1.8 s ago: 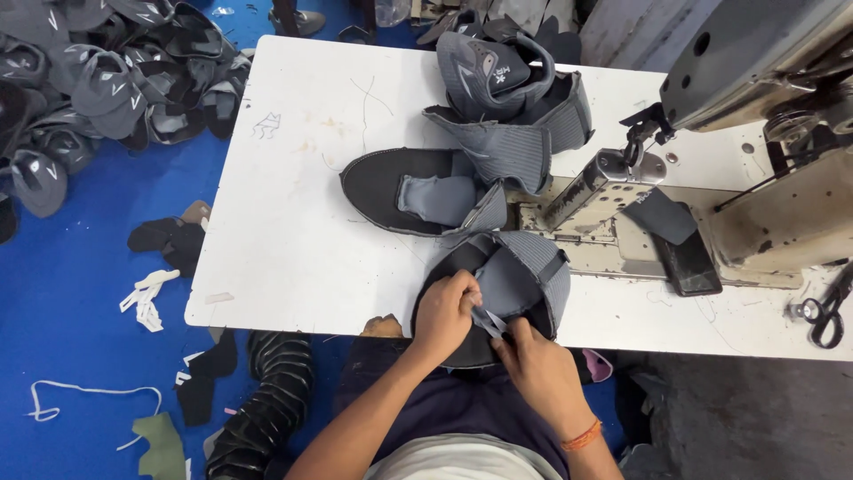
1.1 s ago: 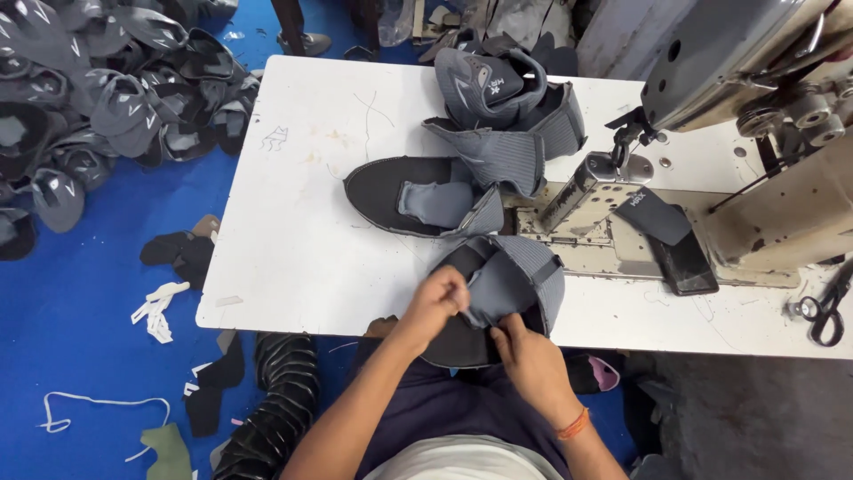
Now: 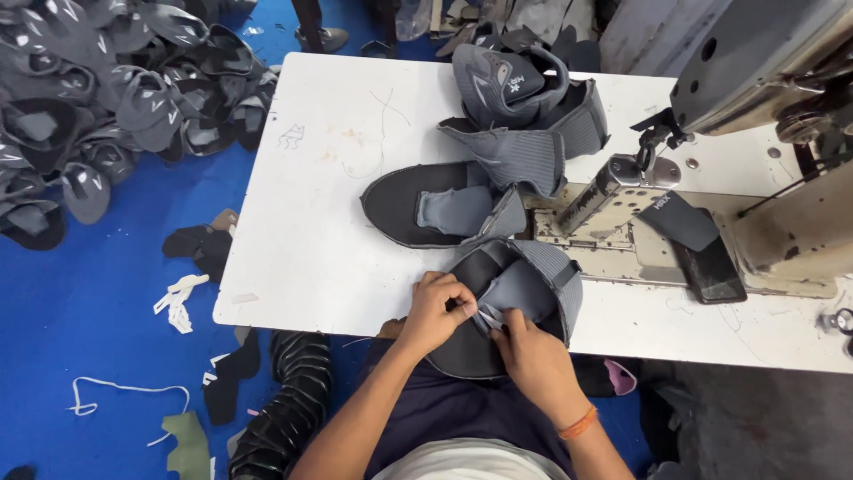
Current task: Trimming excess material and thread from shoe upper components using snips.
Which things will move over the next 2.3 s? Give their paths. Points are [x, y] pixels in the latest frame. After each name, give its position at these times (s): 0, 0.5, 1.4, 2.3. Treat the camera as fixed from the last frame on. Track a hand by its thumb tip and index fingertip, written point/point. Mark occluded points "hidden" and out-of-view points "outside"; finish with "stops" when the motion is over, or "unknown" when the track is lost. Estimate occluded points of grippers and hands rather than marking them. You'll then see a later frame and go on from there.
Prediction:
gray shoe upper with black lining: [507, 307] [505, 305] [497, 310] [498, 325]
small red-handled thread snips: [492, 319] [489, 319] [486, 325] [488, 338]
left hand: [474, 309]/[470, 307] [475, 310]/[469, 308] [431, 277]/[425, 258] [495, 253]/[494, 251]
right hand: [495, 333]/[511, 325] [493, 332]/[507, 326] [493, 339]/[506, 322] [494, 357]/[505, 333]

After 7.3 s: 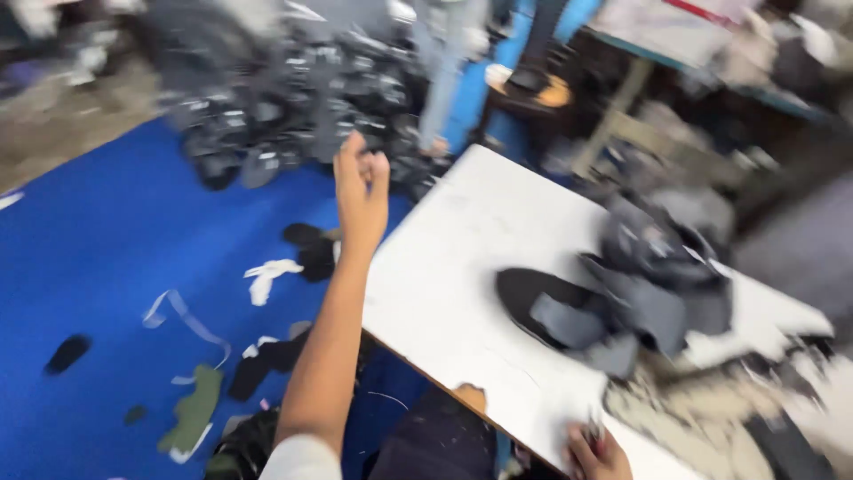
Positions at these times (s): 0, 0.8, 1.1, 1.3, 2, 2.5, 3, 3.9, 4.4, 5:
small red-handled thread snips: hidden [623, 450] [617, 436] [600, 424] [557, 403] hidden hidden [503, 368] [501, 361] [504, 335]
gray shoe upper with black lining: [562, 317] [490, 374] [477, 350] [491, 348] [486, 342] [530, 320] [486, 323] [478, 315] [486, 306] [496, 299]
gray shoe upper with black lining: [640, 307] [556, 323] [559, 352] [569, 353] [563, 309] [656, 325] [568, 307] stops
gray shoe upper with black lining: [650, 243] hidden hidden hidden hidden [747, 282] [629, 288] [641, 303] stops
gray shoe upper with black lining: [706, 300] hidden hidden hidden hidden hidden [675, 325] [691, 338] stops
left hand: [387, 164]/[370, 150] [444, 373]/[442, 360] [445, 326]/[450, 321] [461, 322]/[468, 316] [442, 324]/[453, 306] [487, 317]/[491, 307] [457, 344]/[440, 326] [462, 336]/[460, 339] [485, 342]/[473, 337] [480, 331]/[479, 328]

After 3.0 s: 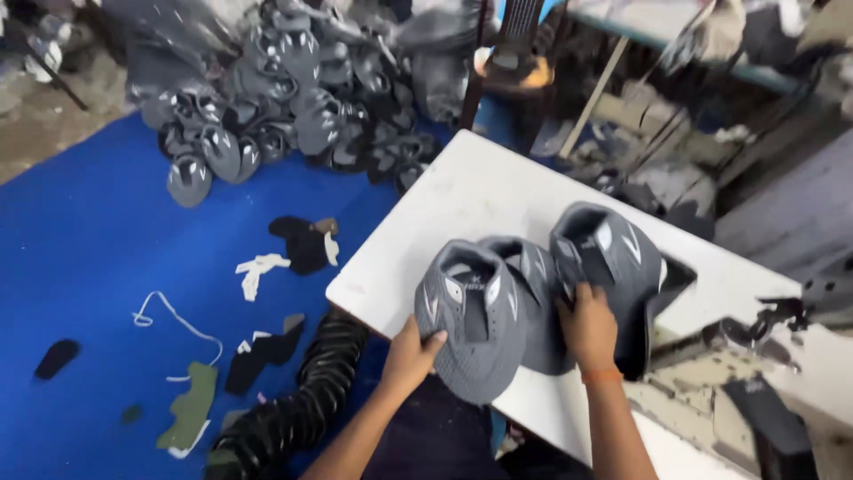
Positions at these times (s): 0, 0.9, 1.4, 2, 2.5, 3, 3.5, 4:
small red-handled thread snips: hidden [490, 363] [488, 357] [489, 331] [536, 331] [502, 329] [497, 319] [492, 323]
gray shoe upper with black lining: [471, 320] [462, 313] [469, 303] [479, 295] [479, 292] [476, 283] [469, 279] [463, 280]
gray shoe upper with black lining: [608, 273] [619, 287] stops
gray shoe upper with black lining: [653, 307] [668, 318] stops
left hand: [442, 344]/[425, 327] [447, 335]/[446, 339] [471, 339]/[458, 335] [465, 328]/[464, 326] [493, 326]/[509, 320] [488, 302]/[485, 300] [492, 304]/[485, 303] [485, 310]/[485, 309]
right hand: [558, 308]/[574, 306] [485, 376]/[498, 357] [484, 365]/[500, 349] [487, 338]/[503, 337] [533, 336]/[528, 333] [501, 338]/[516, 332] [495, 325]/[509, 325] [489, 326]/[504, 316]

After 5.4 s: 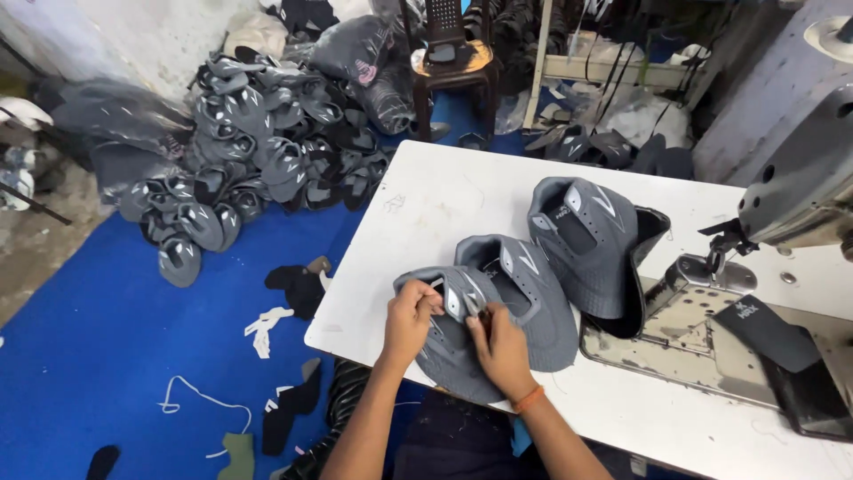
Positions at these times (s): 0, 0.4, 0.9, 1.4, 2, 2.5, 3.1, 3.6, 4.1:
small red-handled thread snips: [475, 309] [476, 312] [470, 314] [457, 323] [457, 326] [488, 325] [480, 324] [528, 317] [542, 324]
gray shoe upper with black lining: [450, 331] [452, 339] [431, 353] [443, 337] [452, 335] [448, 335] [438, 328] [443, 343] [482, 286]
left hand: [432, 293]/[432, 295] [448, 315]/[454, 303] [427, 322]/[430, 314] [433, 309]/[429, 308] [438, 316]/[439, 312] [461, 383]/[468, 349] outside [419, 335]/[388, 303] [439, 295]/[436, 279]
right hand: [471, 321]/[486, 310] [475, 326]/[488, 314] [466, 328]/[482, 312] [454, 336]/[473, 319] [456, 337]/[469, 326] [485, 336]/[494, 325] [477, 335]/[489, 323] [521, 323]/[527, 316] [530, 328]/[536, 321]

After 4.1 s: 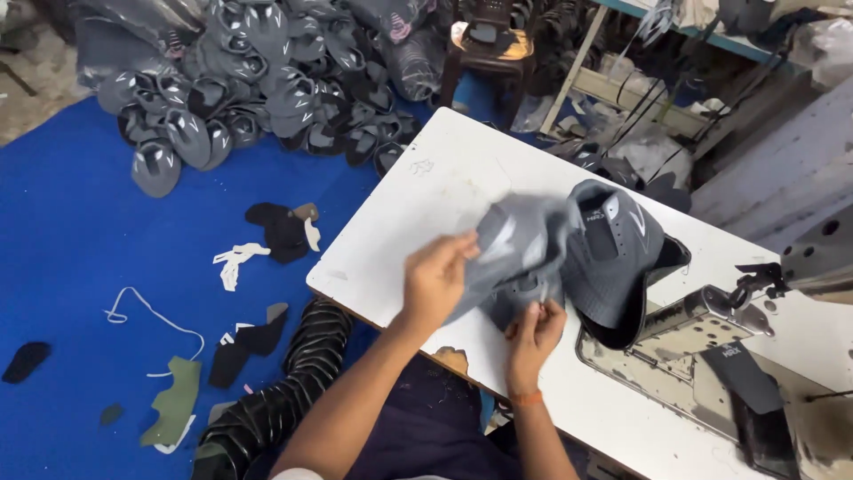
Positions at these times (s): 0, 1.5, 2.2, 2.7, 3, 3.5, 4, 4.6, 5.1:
small red-handled thread snips: [542, 305] [563, 354] [566, 342] [542, 319] [534, 342] [527, 344] [509, 333] [506, 325] [518, 328]
gray shoe upper with black lining: [509, 253] [517, 298] [515, 298] [527, 312] [519, 316] [520, 318] [522, 315] stops
left hand: [461, 254]/[465, 237] [529, 303]/[532, 303] [524, 311]/[528, 310] [500, 325]/[513, 313] [501, 326]/[497, 323] [495, 318]/[494, 314] [480, 313]/[484, 311] [448, 300]/[452, 295] [494, 340]/[492, 331]
right hand: [531, 307]/[537, 301] [557, 350]/[569, 341] [560, 359]/[571, 363] [533, 335]/[548, 326] [526, 349]/[547, 338] [522, 347]/[536, 345] [505, 340]/[526, 329] [504, 334]/[518, 328] [513, 337]/[531, 330]

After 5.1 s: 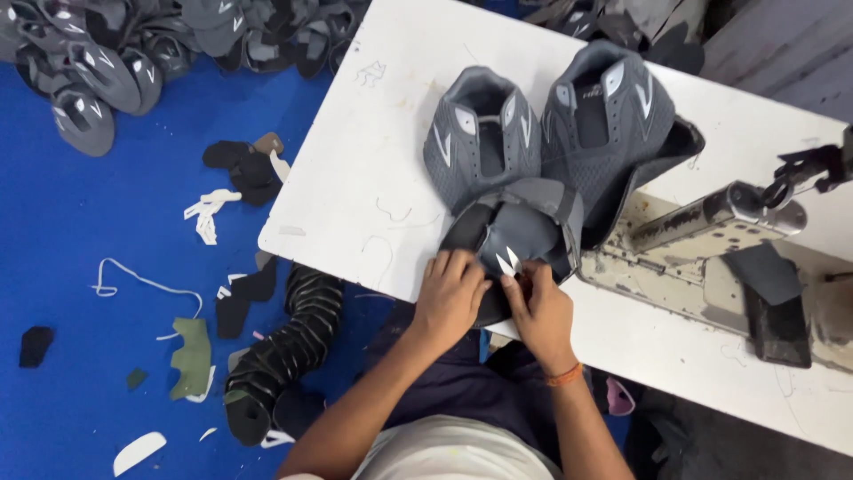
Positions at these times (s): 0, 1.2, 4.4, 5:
small red-handled thread snips: [510, 267] [568, 274] [496, 264] [485, 266]
gray shoe upper with black lining: [482, 137] [482, 137] [429, 249] [435, 249]
left hand: [484, 284]/[481, 276] [445, 303]/[475, 298] [472, 249]/[466, 248] [465, 245]/[458, 250]
right hand: [505, 278]/[524, 267] [549, 270]/[566, 265] [498, 276]/[507, 263] [480, 274]/[496, 274]

